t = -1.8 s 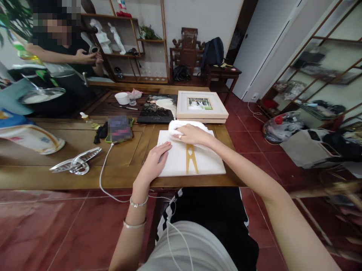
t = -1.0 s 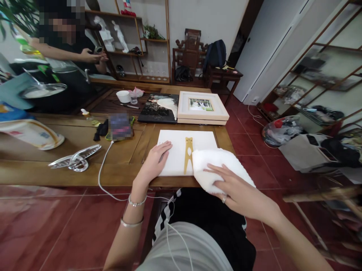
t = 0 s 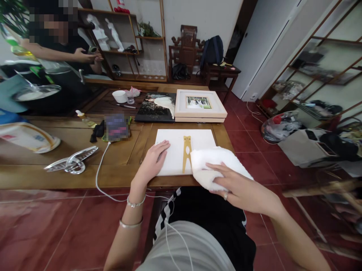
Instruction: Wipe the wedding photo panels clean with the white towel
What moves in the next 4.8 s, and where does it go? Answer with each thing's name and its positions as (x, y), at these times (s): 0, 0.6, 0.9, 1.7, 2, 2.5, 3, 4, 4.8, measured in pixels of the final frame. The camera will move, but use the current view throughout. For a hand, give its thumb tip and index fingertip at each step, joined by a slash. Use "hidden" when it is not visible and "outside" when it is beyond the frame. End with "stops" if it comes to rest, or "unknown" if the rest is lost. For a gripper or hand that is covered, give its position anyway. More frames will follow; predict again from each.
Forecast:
white folded towel: (218, 169) (206, 132) (205, 156) (197, 132) (196, 159) (193, 137) (194, 162) (180, 157) (175, 132)
left hand: (167, 151)/(172, 146) (167, 151)/(172, 146) (167, 151)/(172, 146) (167, 151)/(173, 146) (167, 151)/(172, 146) (167, 151)/(173, 145) (167, 151)/(172, 146) (159, 151)/(166, 136) (171, 154)/(174, 148)
right hand: (216, 190)/(211, 191) (196, 140)/(191, 136) (197, 178)/(191, 175) (184, 142)/(181, 140) (186, 183)/(181, 180) (180, 147)/(176, 144) (180, 187)/(178, 182) (177, 184)/(171, 183) (163, 137)/(167, 139)

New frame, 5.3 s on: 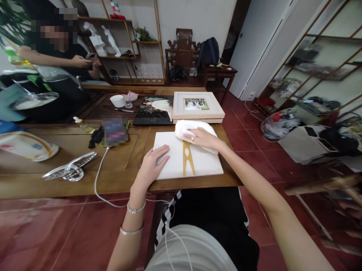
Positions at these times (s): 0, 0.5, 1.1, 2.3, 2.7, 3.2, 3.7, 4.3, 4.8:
white folded towel: (196, 132) (212, 148) (210, 147) (209, 140) (200, 150) (197, 147) (193, 146) (191, 148) (190, 147)
right hand: (185, 135)/(185, 137) (204, 159)/(199, 156) (204, 153)/(199, 150) (197, 144)/(195, 144) (193, 168)/(186, 167) (189, 161)/(184, 160) (183, 161)/(178, 160) (180, 163)/(177, 160) (177, 163)/(174, 161)

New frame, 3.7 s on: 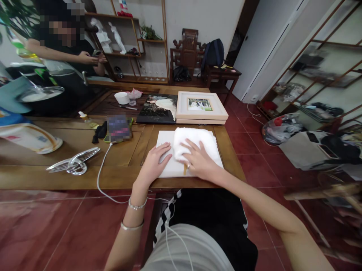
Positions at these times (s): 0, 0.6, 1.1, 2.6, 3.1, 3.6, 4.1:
white folded towel: (196, 146) (194, 148) (193, 147) (185, 167) (193, 136) (181, 130) (213, 136)
left hand: (171, 155)/(174, 147) (170, 154)/(174, 148) (168, 152)/(173, 147) (158, 152)/(168, 141) (170, 154)/(173, 146) (173, 156)/(175, 147) (173, 156)/(174, 146)
right hand: (185, 161)/(180, 159) (182, 163)/(179, 160) (179, 162)/(176, 160) (185, 194)/(177, 194) (181, 143)/(179, 142) (169, 138)/(168, 138) (202, 141)/(200, 142)

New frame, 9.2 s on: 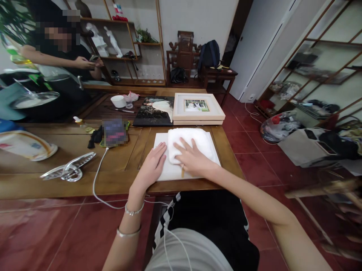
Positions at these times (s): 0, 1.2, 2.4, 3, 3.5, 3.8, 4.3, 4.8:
white folded towel: (190, 146) (181, 163) (186, 134) (213, 153) (210, 147) (211, 134) (217, 170) (207, 137)
left hand: (166, 155)/(170, 146) (157, 154)/(163, 138) (168, 156)/(172, 150) (168, 156)/(173, 150) unknown
right hand: (182, 163)/(175, 160) (170, 188)/(165, 186) (176, 145)/(177, 146) (212, 172)/(209, 177) (206, 161)/(203, 163) (203, 143)/(205, 147) (217, 196)/(223, 203) (198, 143)/(199, 146)

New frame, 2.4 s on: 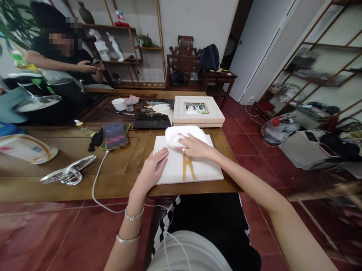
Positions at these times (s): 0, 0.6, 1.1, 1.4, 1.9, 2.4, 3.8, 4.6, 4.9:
white folded towel: (185, 137) (212, 156) (210, 150) (210, 137) (217, 174) (206, 139) (200, 178) (192, 157) (195, 177)
right hand: (176, 148)/(176, 149) (212, 175)/(208, 180) (206, 164)/(203, 166) (203, 145)/(204, 149) (217, 199)/(223, 207) (197, 146)/(199, 149) (190, 205)/(185, 202) (177, 179)/(176, 175) (186, 203)/(181, 200)

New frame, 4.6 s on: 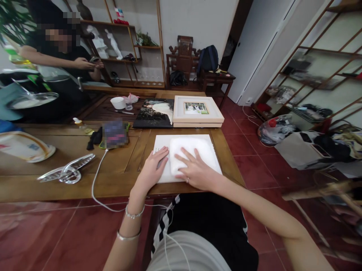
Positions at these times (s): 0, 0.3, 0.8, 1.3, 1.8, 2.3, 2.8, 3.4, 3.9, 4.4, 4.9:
white folded towel: (193, 156) (195, 175) (190, 141) (188, 182) (186, 139) (187, 138) (216, 159) (209, 139) (221, 171) (206, 143) (195, 175)
left hand: (168, 158)/(173, 151) (168, 158)/(173, 152) (165, 155)/(168, 145) (162, 154)/(170, 145) (168, 157)/(173, 152) stops
right hand: (178, 177)/(177, 174) (186, 201)/(182, 198) (184, 154)/(173, 150) (187, 209)/(179, 213) (184, 151)/(175, 150) (183, 147)/(175, 147) (222, 180)/(210, 181) (200, 150)/(199, 149) (232, 191)/(223, 198) (196, 155)/(192, 152) (190, 204)/(182, 202)

